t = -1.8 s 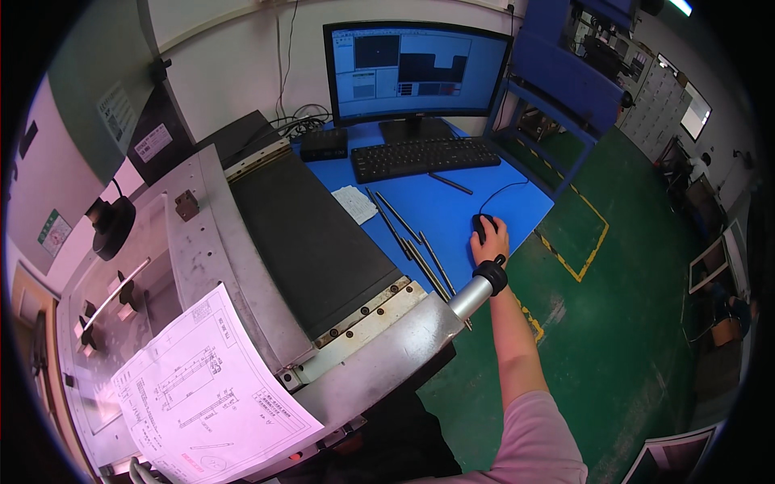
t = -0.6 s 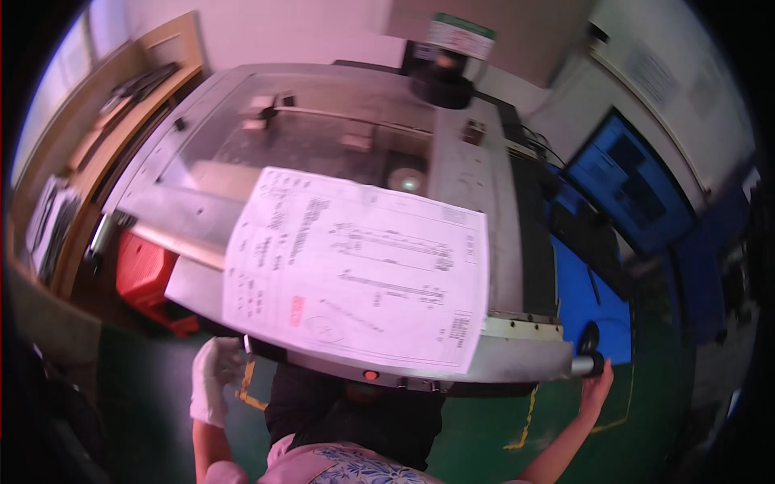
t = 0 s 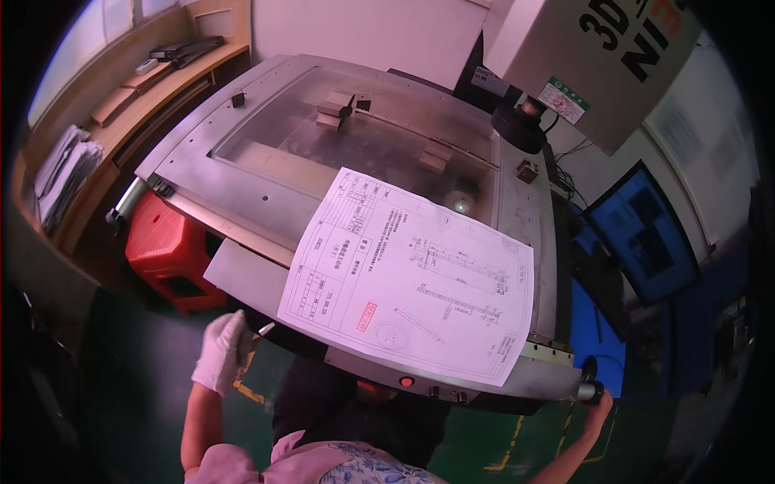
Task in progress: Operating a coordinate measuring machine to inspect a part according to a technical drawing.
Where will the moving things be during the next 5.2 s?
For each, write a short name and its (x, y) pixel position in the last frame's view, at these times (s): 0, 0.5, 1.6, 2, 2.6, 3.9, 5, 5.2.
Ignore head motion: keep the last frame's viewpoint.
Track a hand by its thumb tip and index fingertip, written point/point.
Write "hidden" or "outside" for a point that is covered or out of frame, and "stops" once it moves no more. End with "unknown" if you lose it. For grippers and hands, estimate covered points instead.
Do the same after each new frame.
black adjustment knob on silver shaft: (595, 392) (574, 394) (574, 394) (574, 394) hidden (529, 397) stops
metal measuring stage with glass plate: (363, 181) (363, 181) (357, 166) (378, 164) (388, 180) (403, 174) (394, 173) (396, 173)
small silver lever: (264, 330) (264, 330) (264, 330) (287, 338) (293, 344) stops
left hand: (229, 306)/(232, 332) (165, 141)/(145, 150) (242, 319)/(235, 314) (279, 349)/(269, 345) (272, 351)/(267, 350) (216, 214)/(220, 218) stops
right hand: (609, 389)/(599, 389) (576, 354)/(580, 339) (553, 334)/(565, 319) (550, 335)/(566, 326) (581, 348)/(587, 344) (552, 394)/(541, 398) (554, 390)/(541, 392) (555, 377)/(542, 384)

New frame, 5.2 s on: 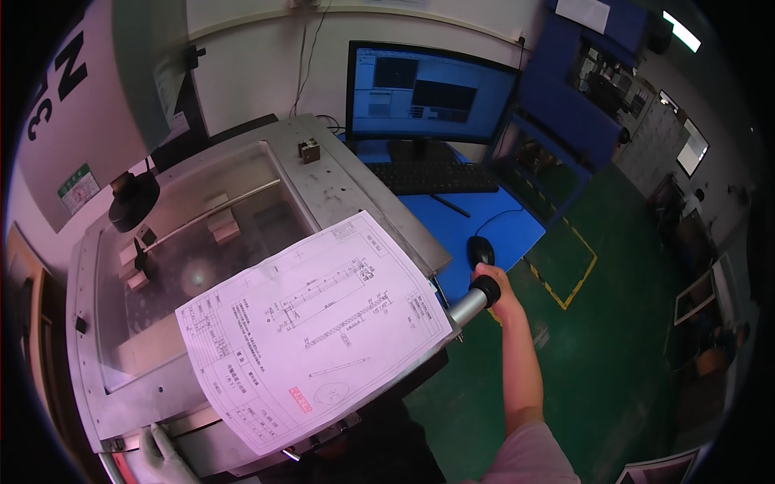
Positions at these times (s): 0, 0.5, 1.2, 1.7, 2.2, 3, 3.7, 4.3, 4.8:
metal measuring stage with glass plate: (212, 269) (212, 273) (191, 287) (207, 270) (210, 271) (206, 271) (207, 270) (207, 274) (195, 286)
left hand: (153, 428)/(157, 428) (152, 431)/(160, 435) (154, 435)/(161, 443) (153, 431)/(155, 431) (156, 432)/(154, 429) (152, 432)/(148, 426) (152, 432)/(149, 426) (155, 437)/(152, 431) (153, 432)/(158, 434)
right hand: (481, 267)/(477, 282) (488, 266)/(482, 277) (481, 277)/(469, 286) (482, 263)/(479, 280) (495, 281)/(475, 275) (495, 289)/(473, 277) (494, 290)/(473, 277) (507, 282)/(477, 270) (481, 284)/(470, 283)

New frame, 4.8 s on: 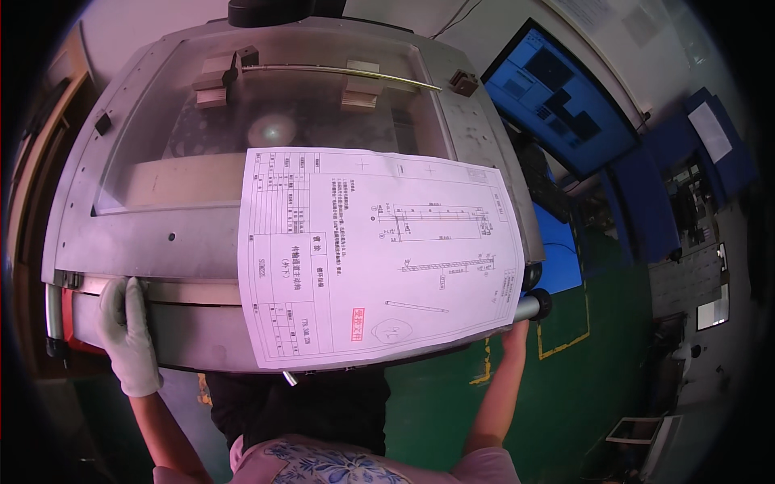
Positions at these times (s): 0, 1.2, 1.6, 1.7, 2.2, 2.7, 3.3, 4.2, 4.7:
right hand: (522, 295)/(510, 288) (564, 295)/(548, 296) (552, 289)/(542, 295) (547, 289)/(538, 297) (545, 281)/(534, 291) (560, 291)/(549, 296) stops

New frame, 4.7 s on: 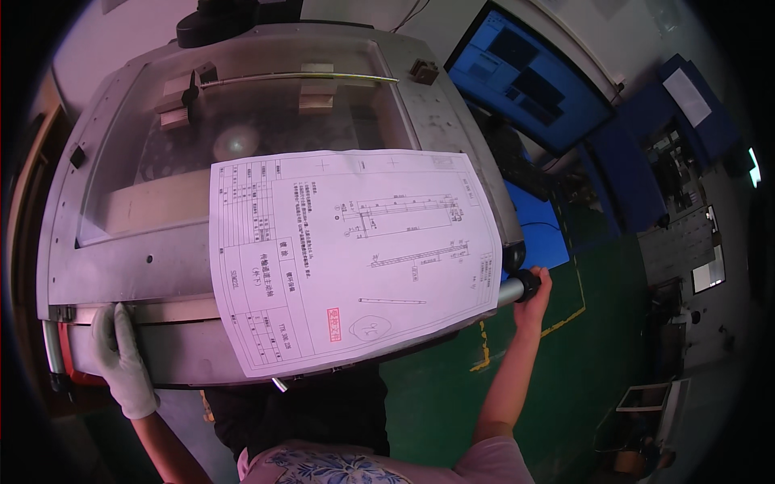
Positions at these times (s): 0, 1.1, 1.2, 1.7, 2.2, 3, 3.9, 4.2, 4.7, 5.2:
black adjustment knob on silver shaft: (526, 286) (521, 289) (520, 290) (521, 291) (520, 290) (528, 285) (511, 287) stops
metal measuring stage with glass plate: (252, 148) (265, 145) (267, 144) (266, 144) (266, 144) (237, 142) (265, 145) (264, 143) (270, 138) (271, 137)
left hand: (115, 313)/(119, 310) (108, 317)/(104, 305) (107, 318)/(103, 306) unknown
right hand: (546, 269)/(531, 273) (546, 272)/(531, 279) (546, 270)/(531, 279) (546, 272)/(532, 282) (543, 273)/(528, 278) (549, 271)/(537, 271) (520, 270)/(510, 279) (530, 260)/(515, 270) (527, 281)/(509, 270) (522, 274)/(502, 272)

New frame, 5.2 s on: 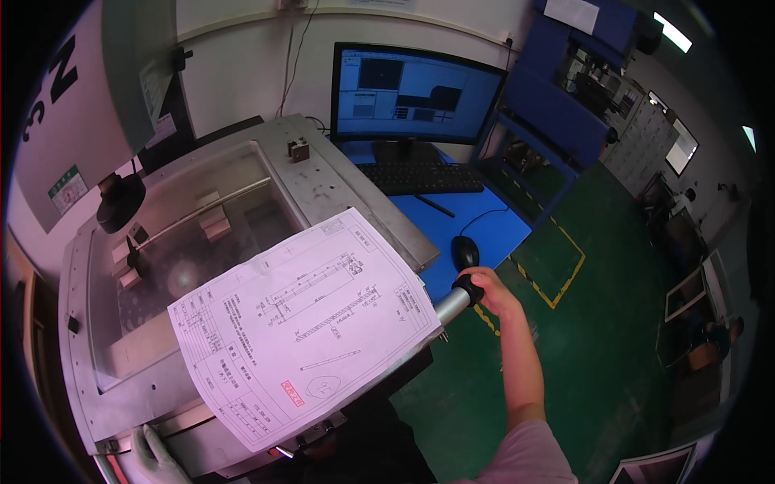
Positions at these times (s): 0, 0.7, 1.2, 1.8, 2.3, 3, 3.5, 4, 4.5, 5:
right hand: (472, 276)/(457, 282) (474, 275)/(457, 282) (467, 254)/(475, 243) (457, 260)/(465, 241) (458, 260)/(466, 241) (465, 258)/(475, 239) (476, 259)/(471, 265) (469, 276)/(464, 277) (481, 285)/(478, 287) (476, 284)/(472, 286)

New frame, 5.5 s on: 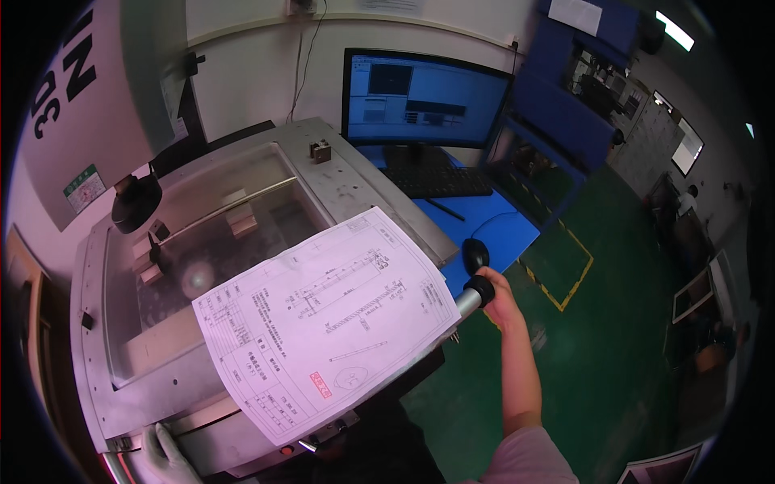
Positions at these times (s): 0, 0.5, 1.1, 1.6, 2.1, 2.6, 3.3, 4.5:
right hand: (478, 277)/(477, 279) (479, 270)/(477, 269) (498, 280)/(477, 272) (493, 292)/(475, 276) (493, 292)/(475, 276) unknown

